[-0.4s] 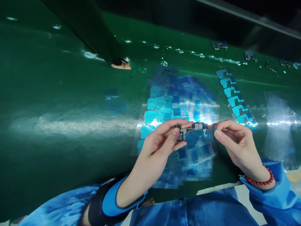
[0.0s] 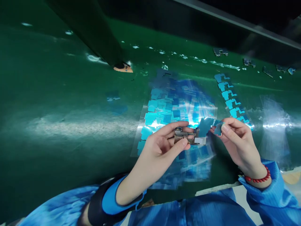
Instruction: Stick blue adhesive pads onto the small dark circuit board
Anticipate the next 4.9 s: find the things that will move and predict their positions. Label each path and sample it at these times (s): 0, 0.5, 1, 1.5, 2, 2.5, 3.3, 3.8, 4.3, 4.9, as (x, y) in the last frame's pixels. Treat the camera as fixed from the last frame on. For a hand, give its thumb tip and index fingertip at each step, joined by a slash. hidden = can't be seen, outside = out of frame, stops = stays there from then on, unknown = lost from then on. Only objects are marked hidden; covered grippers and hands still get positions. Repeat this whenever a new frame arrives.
small dark circuit board: (189, 136) (169, 130) (179, 128) (188, 129) (196, 135) (196, 139) stops
blue adhesive pad: (209, 127) (212, 125) (216, 129) (202, 134) (196, 144) (196, 141) stops
left hand: (191, 139)/(189, 124) (170, 117)/(171, 109) (189, 140)/(187, 119) (186, 131)/(189, 122) (187, 140)/(195, 130) (184, 144)/(197, 132) (184, 145)/(196, 131) (188, 149)/(198, 133) (192, 148)/(199, 131) (191, 153)/(199, 132)
right hand: (221, 127)/(221, 127) (222, 129)/(220, 124) (223, 128)/(221, 125) (217, 134)/(216, 136) (212, 140)/(212, 146) (211, 137)/(211, 143) (211, 137)/(212, 140) stops

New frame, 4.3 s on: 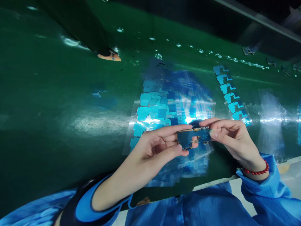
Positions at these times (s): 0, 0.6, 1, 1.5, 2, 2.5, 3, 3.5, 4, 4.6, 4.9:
small dark circuit board: (194, 137) (194, 138) (194, 138) (194, 137) (193, 136) (192, 137) (192, 135) (191, 138) (189, 138) (186, 135) (186, 136)
blue adhesive pad: (194, 137) (194, 137) (194, 137) (194, 137) (193, 136) (192, 136) (192, 135) (191, 137) (189, 137) (186, 134) (187, 135)
left hand: (189, 145)/(197, 127) (188, 150)/(197, 128) (190, 150)/(198, 128) (193, 144)/(195, 126) (193, 143)/(193, 127) (193, 141)/(190, 129) (192, 141)/(189, 129) (191, 139)/(188, 131) (190, 139)/(187, 135) (187, 134)/(182, 132) (191, 135)/(182, 133)
right hand: (209, 135)/(211, 137) (209, 135)/(211, 137) (209, 135)/(211, 137) (208, 135)/(210, 137) (207, 135)/(209, 137) (208, 134)/(209, 135) (207, 134)/(209, 133) (205, 135)/(208, 134) (204, 136)/(207, 135) (208, 128)/(205, 129) (201, 139)/(200, 127)

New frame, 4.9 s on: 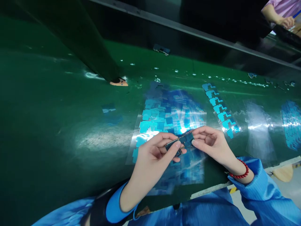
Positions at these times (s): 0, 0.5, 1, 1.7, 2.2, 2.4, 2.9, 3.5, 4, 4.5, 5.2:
small dark circuit board: hidden hidden hidden hidden hidden hidden (191, 154) (189, 158) (197, 113) (197, 60) (213, 54)
blue adhesive pad: hidden hidden hidden hidden hidden hidden (191, 156) (189, 160) (197, 114) (197, 60) (213, 54)
left hand: (184, 142)/(177, 141) (184, 141)/(176, 144) (199, 162)/(193, 154) (187, 144)/(188, 139) (177, 136)/(184, 138) (177, 136)/(184, 139) (182, 140)/(184, 132) (178, 136)/(178, 138) (171, 131)/(175, 128) (170, 134)/(173, 130) (151, 121)/(150, 108)
right hand: (193, 145)/(192, 136) (193, 141)/(192, 140) (191, 146)/(190, 148) (191, 150)/(190, 128) (193, 149)/(193, 129) (195, 147)/(194, 127) (196, 144)/(193, 126) (194, 143)/(192, 127) (204, 114)/(203, 103) (194, 70)/(195, 62) (178, 155)/(172, 138)

